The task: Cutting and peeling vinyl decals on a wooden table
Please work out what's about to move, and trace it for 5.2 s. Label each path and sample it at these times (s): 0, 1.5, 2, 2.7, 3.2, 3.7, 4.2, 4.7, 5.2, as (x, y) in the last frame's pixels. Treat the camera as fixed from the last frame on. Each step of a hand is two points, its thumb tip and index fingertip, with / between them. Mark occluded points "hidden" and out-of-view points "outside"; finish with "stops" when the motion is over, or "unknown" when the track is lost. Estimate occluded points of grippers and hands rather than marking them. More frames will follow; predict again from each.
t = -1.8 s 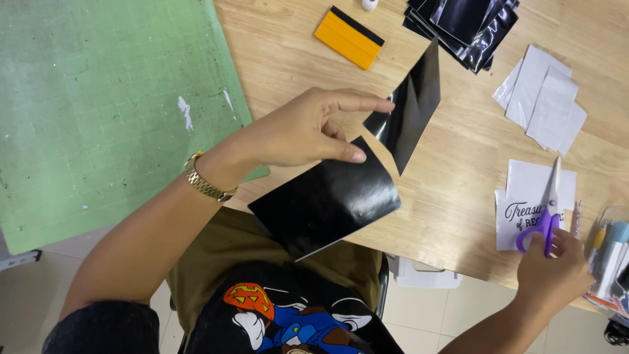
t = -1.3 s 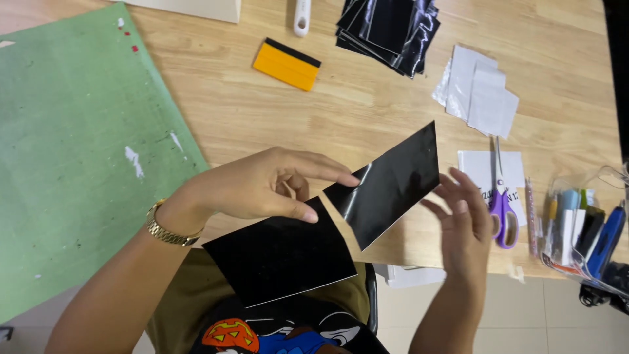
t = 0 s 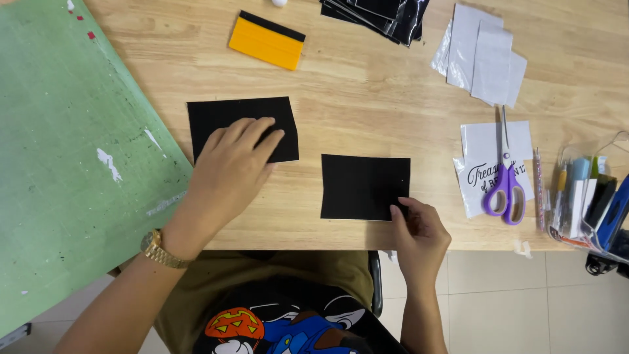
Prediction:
black vinyl piece: (243, 129) (312, 158) (355, 79) stops
black vinyl piece: (366, 188) (389, 191) stops
white backing sheet: (491, 63) (491, 63) (491, 63) (489, 77) (516, 45) (452, 193) (383, 255) (367, 260) (343, 154)
left hand: (270, 165)/(278, 135) (288, 185)/(293, 178) (353, 107)/(360, 115) (435, 81)/(435, 95) (537, 1)/(541, 9) (402, 128)/(397, 142) (267, 200)/(299, 221) (387, 205)/(335, 232) (320, 99)/(297, 137)
right hand: (396, 208)/(403, 201) (423, 202)/(421, 191) (411, 206)/(413, 198) (423, 215)/(421, 213) (427, 215)/(423, 214) (493, 197)/(471, 147) (474, 179)/(502, 143) (432, 208)/(428, 211) (360, 265)/(358, 265)

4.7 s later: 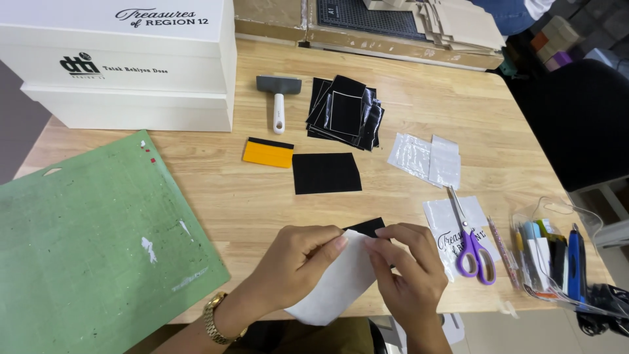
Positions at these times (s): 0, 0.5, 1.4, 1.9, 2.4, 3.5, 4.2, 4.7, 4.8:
black vinyl piece: (368, 228) (368, 228) (368, 228) (368, 228) (368, 228) (347, 238) (353, 241) (353, 236) (352, 235)
white backing sheet: (336, 278) (320, 218) (234, 186) stops
clear transfer film: hidden (329, 251) (412, 290) (379, 280) (372, 295) (329, 298) (354, 283) (372, 335) (372, 334)
left hand: (345, 239)/(314, 262) (302, 183)/(288, 208) (300, 192)/(301, 167) (334, 292)/(338, 289) (338, 316)/(324, 274) (285, 315)/(283, 300) (302, 291)/(289, 303) (385, 320)/(373, 324) (384, 321)/(374, 325)
right hand: (377, 240)/(372, 241) (335, 289)/(334, 291) (468, 288)/(475, 292) (433, 272)/(435, 272) (419, 283)/(422, 282) (374, 278)/(374, 279) (415, 272)/(411, 279) (384, 251)/(383, 245) (384, 251)/(383, 244)

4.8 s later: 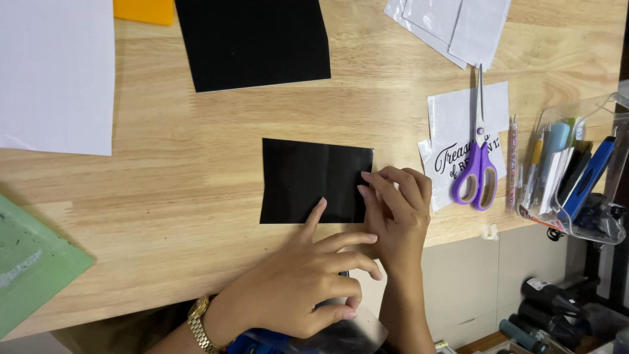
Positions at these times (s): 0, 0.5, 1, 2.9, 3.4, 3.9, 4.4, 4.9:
black vinyl piece: (316, 182) (314, 182) (314, 181) (268, 211) stops
clear transfer film: (339, 329) (347, 329) (348, 330) outside (102, 353) outside (197, 319) (275, 244)
left hand: (357, 312)/(343, 310) (354, 309)/(341, 310) (351, 308)/(343, 305) outside outside/(74, 345) outside/(38, 352) (95, 321)/(107, 313) (218, 272)/(215, 269)
right hand: (365, 183)/(364, 174) (365, 181)/(371, 187) (366, 179)/(362, 178) (325, 212)/(339, 163) unknown

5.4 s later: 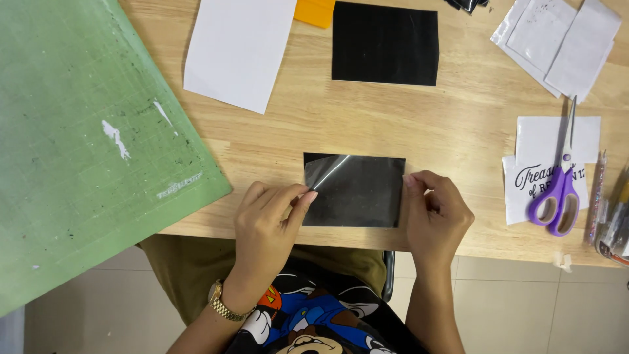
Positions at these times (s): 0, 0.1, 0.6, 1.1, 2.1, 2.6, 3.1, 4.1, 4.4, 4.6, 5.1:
left hand: (315, 193)/(307, 188) (313, 192)/(304, 184) (314, 189)/(304, 175) (316, 189)/(307, 170) (318, 188)/(309, 167) (313, 183)/(311, 166) (312, 184)/(309, 166) (307, 185)/(299, 151) (321, 198)/(334, 165) (335, 203)/(326, 145) (343, 214)/(327, 153)
right hand: (413, 175)/(414, 177) (411, 173)/(413, 176) (414, 177)/(417, 180) (416, 173)/(417, 175) (409, 171)/(411, 171) (407, 171)/(408, 172) (401, 172)/(409, 170) (409, 178)/(433, 168) (416, 189)/(432, 176) (409, 184)/(430, 161) (399, 167)/(414, 165)

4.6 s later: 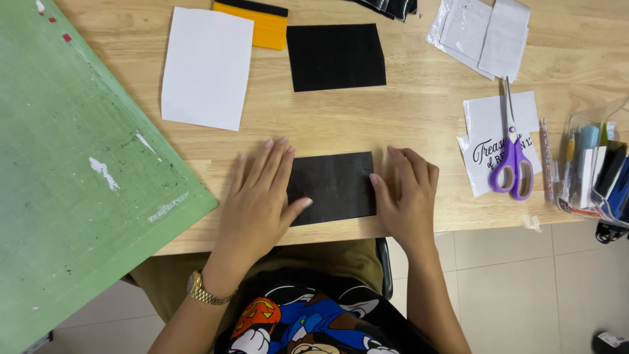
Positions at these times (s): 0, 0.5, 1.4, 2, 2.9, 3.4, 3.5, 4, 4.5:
black vinyl piece: (327, 189) (329, 189) (334, 205) (350, 177) (338, 163) stops
clear transfer film: (331, 190) (333, 191) (337, 207) (353, 175) (339, 160) stops
orange squeegee: (260, 23) (260, 23) (260, 23) (260, 23) (375, 87) (320, 163) (338, 129) (342, 107) (320, 112)
left hand: (310, 201)/(293, 150) (319, 210)/(295, 157) (315, 221)/(300, 174) (314, 242)/(332, 201) (305, 219)/(322, 204) (308, 222)/(319, 209) (308, 220)/(320, 206) (309, 217)/(318, 206) (307, 218)/(314, 206)
right hand: (374, 173)/(388, 150) (363, 161)/(376, 157) (366, 200)/(370, 186) (354, 128)/(347, 99) (398, 114)/(402, 63) (324, 174)/(342, 137) (341, 144)/(363, 108) (346, 124)/(371, 89) (333, 124)/(354, 88)

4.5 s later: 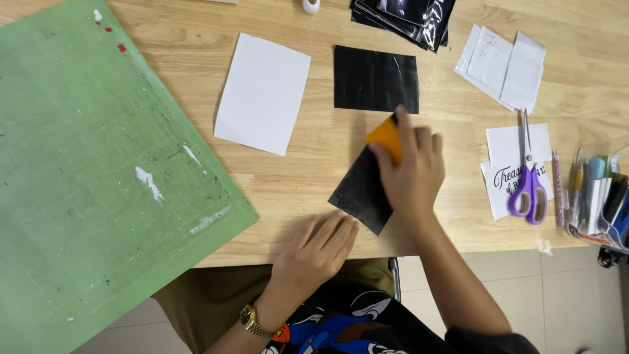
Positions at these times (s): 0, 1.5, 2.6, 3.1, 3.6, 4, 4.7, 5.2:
orange squeegee: (389, 139) (352, 202) (390, 205) (408, 183) (410, 183) (398, 221) (400, 206) (404, 197)
left hand: (346, 235)/(353, 223) (346, 236)/(343, 236) (348, 239)/(352, 228) (348, 237)/(353, 228) (349, 237)/(352, 227) stops
right hand: (371, 144)/(396, 112) (349, 205)/(346, 189) (381, 208)/(389, 179) (392, 189)/(410, 160) (395, 189)/(416, 156) (384, 225)/(402, 189) (387, 207)/(402, 178) (390, 199)/(408, 170)

